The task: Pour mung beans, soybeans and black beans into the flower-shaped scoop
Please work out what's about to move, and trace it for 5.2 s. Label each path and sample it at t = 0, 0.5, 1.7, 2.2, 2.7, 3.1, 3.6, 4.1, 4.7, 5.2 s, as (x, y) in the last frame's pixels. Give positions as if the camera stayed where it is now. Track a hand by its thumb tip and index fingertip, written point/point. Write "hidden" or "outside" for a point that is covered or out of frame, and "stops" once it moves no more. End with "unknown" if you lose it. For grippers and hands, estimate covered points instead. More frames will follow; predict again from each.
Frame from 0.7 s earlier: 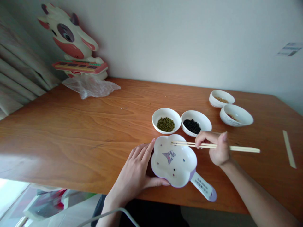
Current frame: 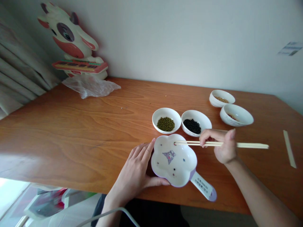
pair of wooden chopsticks: (222, 144) (220, 145) (230, 141) (232, 143) (222, 145) (219, 145) stops
right hand: (233, 131)/(203, 148) (226, 132)/(201, 148) (249, 129)/(210, 138) (252, 130)/(212, 140) (227, 130)/(204, 151) (226, 131)/(201, 149) (220, 131)/(200, 148) (224, 131)/(200, 149) (222, 131)/(199, 148) (221, 131)/(198, 148)

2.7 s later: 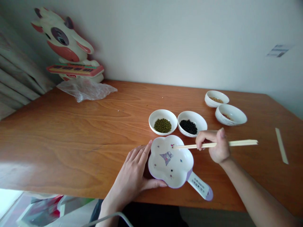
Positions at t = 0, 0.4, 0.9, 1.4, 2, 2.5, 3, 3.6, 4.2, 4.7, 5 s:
pair of wooden chopsticks: (216, 145) (213, 145) (213, 145) (213, 144) (211, 144) (212, 144) (215, 143) (212, 143) (223, 141) (217, 145) (227, 151)
right hand: (221, 130)/(200, 151) (219, 131)/(197, 149) (214, 131)/(196, 149) (218, 131)/(196, 149) (216, 131)/(195, 148) (215, 131)/(195, 149) (221, 128)/(199, 148) (217, 128)/(197, 147) (238, 125)/(205, 144) (219, 131)/(199, 150) (222, 138)/(203, 156)

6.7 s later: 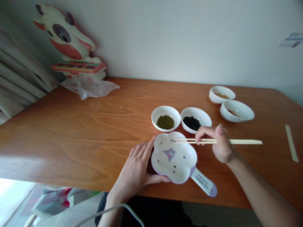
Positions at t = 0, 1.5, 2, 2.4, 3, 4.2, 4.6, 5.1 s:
pair of wooden chopsticks: (218, 141) (217, 143) (217, 142) (220, 145) (226, 141) (221, 145) (228, 145) (233, 151)
single mung bean: (171, 140) (171, 140) (171, 140) (173, 140) (175, 141) (177, 143) stops
right hand: (220, 127)/(198, 145) (219, 128)/(198, 145) (216, 129)/(198, 146) (220, 131)/(200, 148) (239, 124)/(206, 145) (224, 130)/(201, 151) (232, 131)/(208, 153) (227, 138)/(206, 153)

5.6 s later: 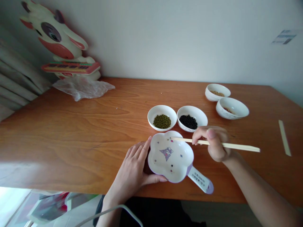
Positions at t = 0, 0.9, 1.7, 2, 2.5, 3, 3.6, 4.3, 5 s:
pair of wooden chopsticks: (215, 144) (212, 137) (214, 140) (215, 139) (213, 139) (210, 139) (213, 140) (223, 135) (209, 138)
single mung bean: (171, 138) (169, 139) (169, 139) (169, 139) (169, 139) (168, 139) (168, 140) (166, 166) (166, 166)
right hand: (208, 132)/(195, 146) (213, 122)/(196, 142) (216, 125)/(197, 145) (216, 125)/(197, 144) (215, 124)/(196, 144) (215, 125)/(194, 144) (217, 125)/(195, 145) (232, 114)/(206, 140) (214, 122)/(193, 142)

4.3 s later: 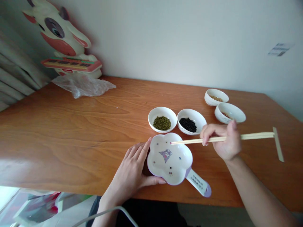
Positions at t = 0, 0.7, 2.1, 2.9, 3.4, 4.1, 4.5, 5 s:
pair of wooden chopsticks: (223, 139) (209, 141) (221, 140) (214, 152) (216, 154) (225, 146) (224, 146) (219, 143)
right hand: (231, 119)/(205, 143) (214, 126)/(192, 145) (237, 120)/(209, 148) (222, 139)/(199, 162) (219, 145)/(201, 167) (234, 129)/(210, 156) (228, 132)/(203, 150) (224, 129)/(200, 148)

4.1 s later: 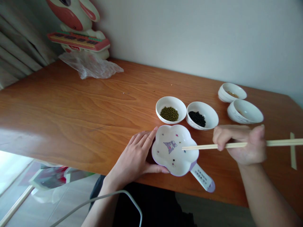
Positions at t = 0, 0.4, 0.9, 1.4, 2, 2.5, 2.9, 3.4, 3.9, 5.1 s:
pair of wooden chopsticks: (243, 145) (242, 145) (235, 141) (234, 140) (231, 140) (234, 139) (251, 126) (224, 149) (233, 143) (230, 146)
single black bean: (174, 160) (174, 160) (174, 160) (174, 160) (174, 160) (174, 160) (174, 160) (174, 160) (165, 136) (177, 151)
right hand: (261, 127)/(222, 153) (251, 130)/(213, 146) (246, 126)/(210, 144) (245, 125)/(210, 144) (241, 125)/(208, 143) (248, 121)/(212, 142) (290, 105)/(226, 123) (229, 132)/(210, 164) (240, 125)/(208, 146) (237, 126)/(212, 157)

